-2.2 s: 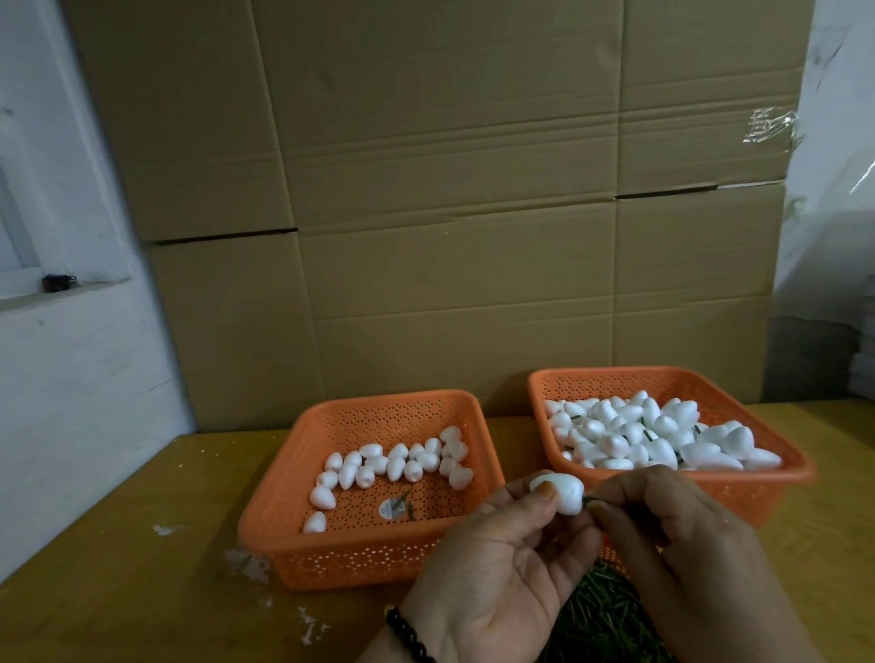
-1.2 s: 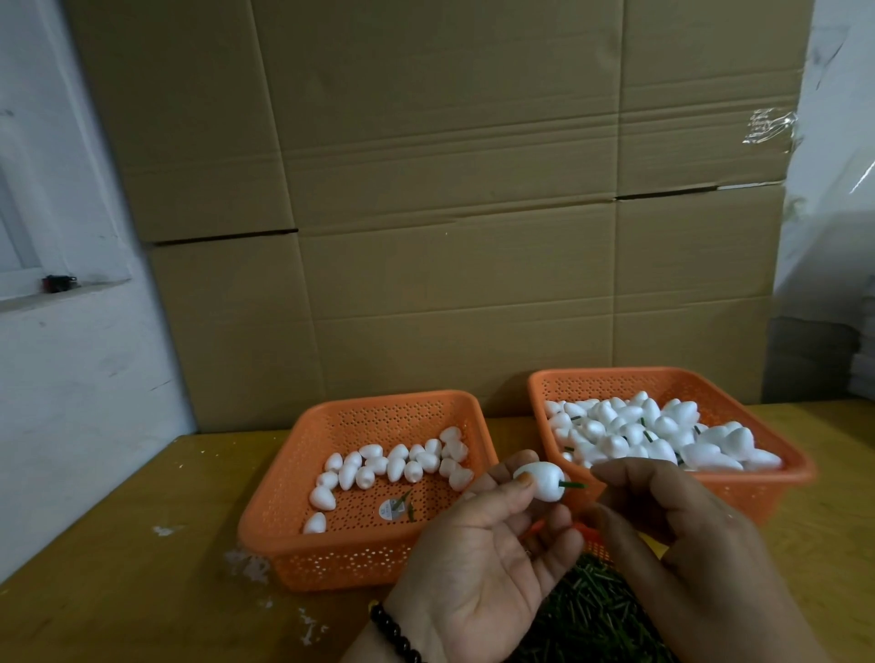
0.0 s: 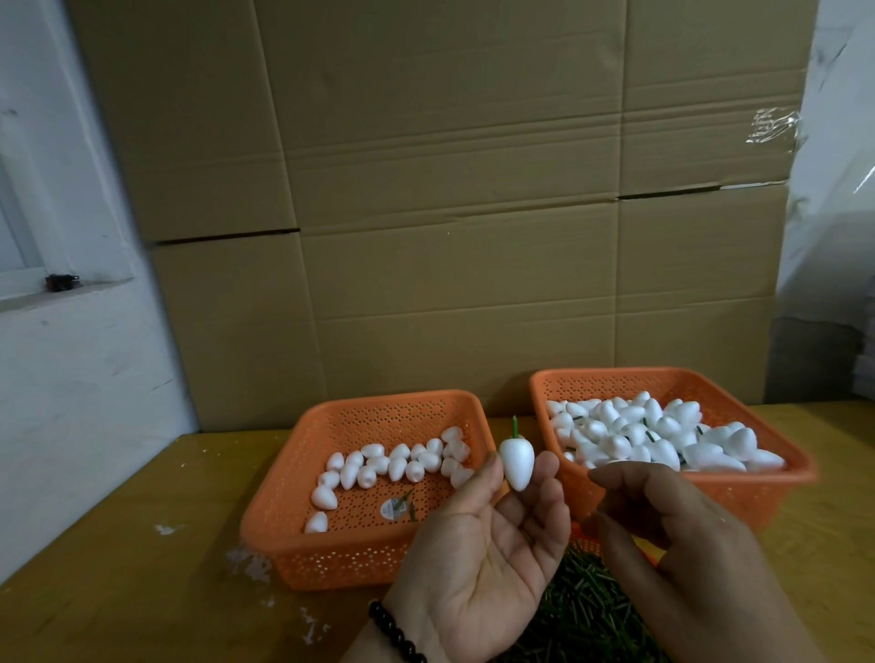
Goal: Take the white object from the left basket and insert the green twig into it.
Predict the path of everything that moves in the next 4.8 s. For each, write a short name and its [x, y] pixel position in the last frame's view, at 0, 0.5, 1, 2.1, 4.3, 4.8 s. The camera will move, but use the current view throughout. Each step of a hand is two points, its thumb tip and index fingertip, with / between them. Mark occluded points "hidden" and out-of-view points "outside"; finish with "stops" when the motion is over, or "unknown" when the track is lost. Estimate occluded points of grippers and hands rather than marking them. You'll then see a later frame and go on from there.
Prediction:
white foam bud: [517, 462] [523, 467] [544, 476] [696, 444] hidden hidden
left hand: [513, 458]/[558, 468] [522, 470]/[553, 466] [558, 507]/[545, 453] [540, 495]/[523, 464] unknown
right hand: [587, 541]/[585, 489] [588, 540]/[584, 492] [583, 541]/[586, 493] [685, 466]/[686, 443] unknown

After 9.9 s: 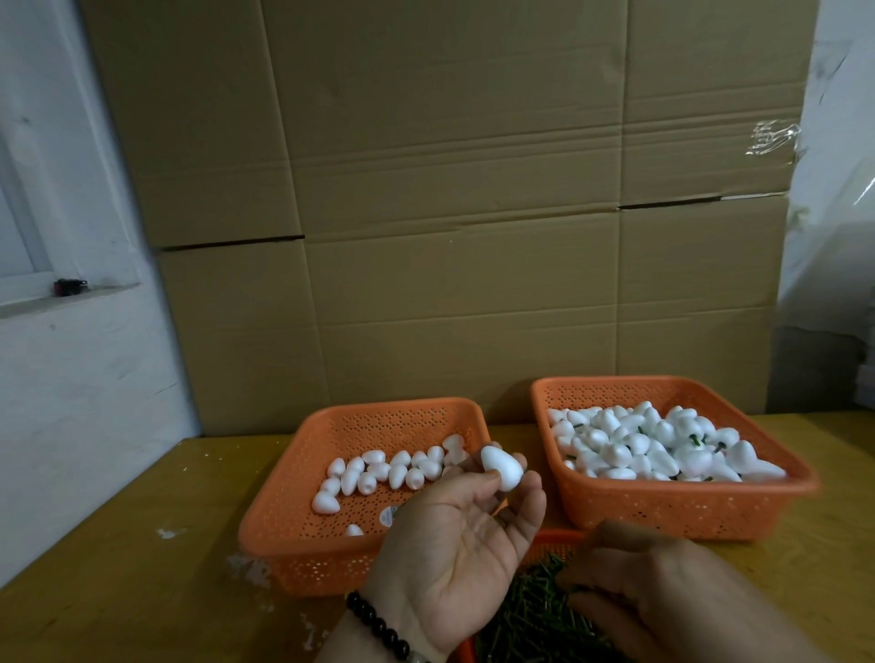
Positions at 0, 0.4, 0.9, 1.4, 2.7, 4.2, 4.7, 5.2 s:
white foam bud: hidden [502, 467] [506, 467] [521, 472] [560, 493] [563, 493] [547, 477] [533, 468]
short green twig: hidden [579, 549] [583, 524] [588, 495] [592, 501] [597, 502] [576, 480] [557, 464]

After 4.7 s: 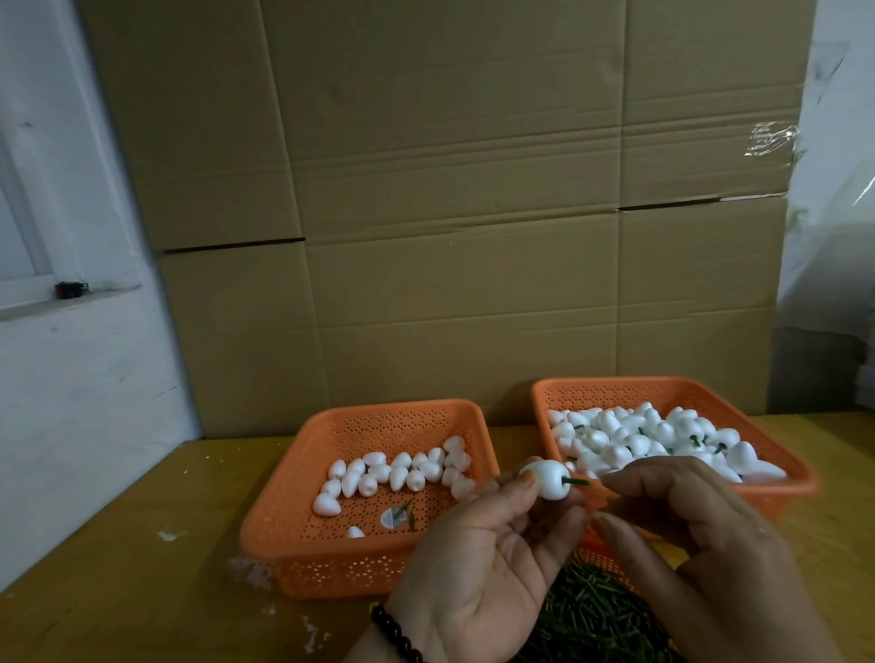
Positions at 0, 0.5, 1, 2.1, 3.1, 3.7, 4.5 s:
white foam bud: [547, 478] [533, 469] [526, 471] [540, 480] [588, 517] [588, 510] hidden
short green twig: [576, 481] [557, 465] [553, 495] [506, 471] [612, 515] [628, 515] hidden
left hand: [555, 494]/[570, 473] [536, 470]/[571, 482] [535, 484]/[538, 457] [557, 516]/[528, 453] [588, 538]/[608, 458] [600, 539]/[592, 476] [584, 530]/[573, 490]
right hand: [588, 524]/[604, 488] [601, 534]/[600, 486] [590, 546]/[598, 483] [586, 541]/[594, 484] [580, 546]/[585, 478] [596, 543]/[586, 500] [674, 502]/[694, 485]

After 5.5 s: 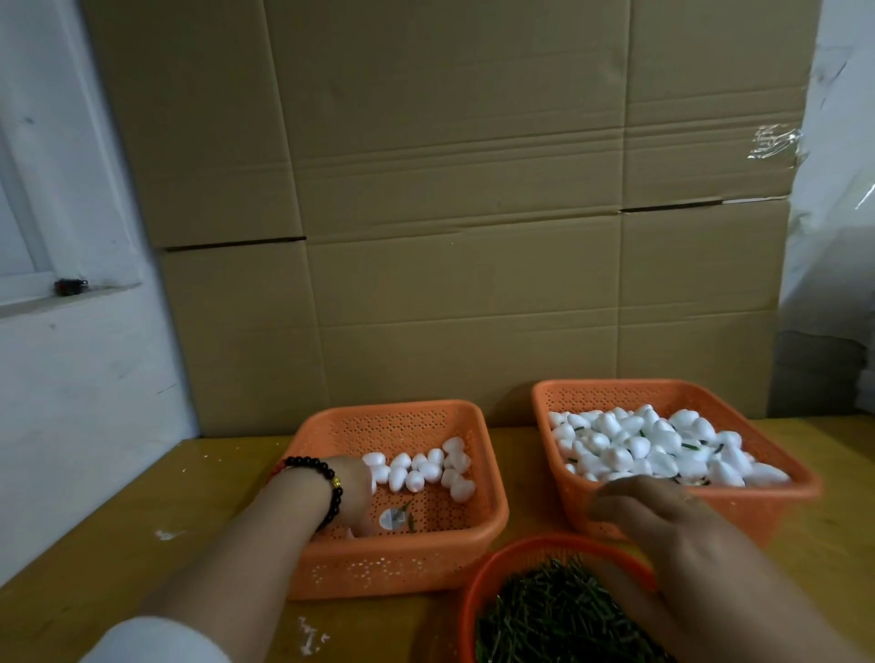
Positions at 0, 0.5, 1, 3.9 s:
right hand: [591, 599]/[579, 536] [540, 607]/[523, 566] unknown

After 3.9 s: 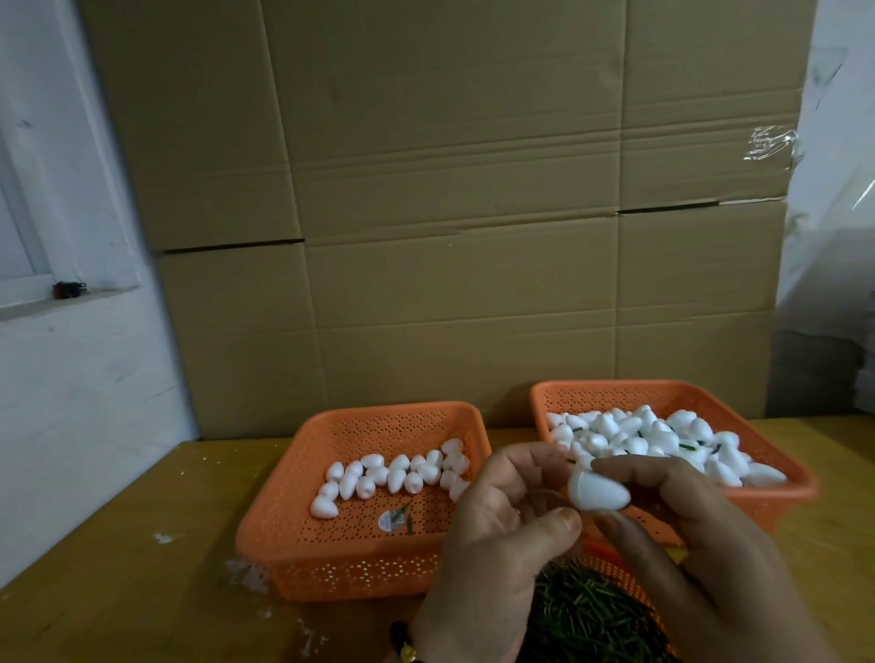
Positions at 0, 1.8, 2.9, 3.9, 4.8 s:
white foam bud: [597, 492] [525, 471] hidden [534, 486] [544, 491]
short green twig: hidden hidden hidden [612, 503] [588, 499]
left hand: [584, 525]/[585, 467] [530, 477]/[544, 452] unknown
right hand: [592, 525]/[592, 479] [575, 589]/[579, 535] unknown

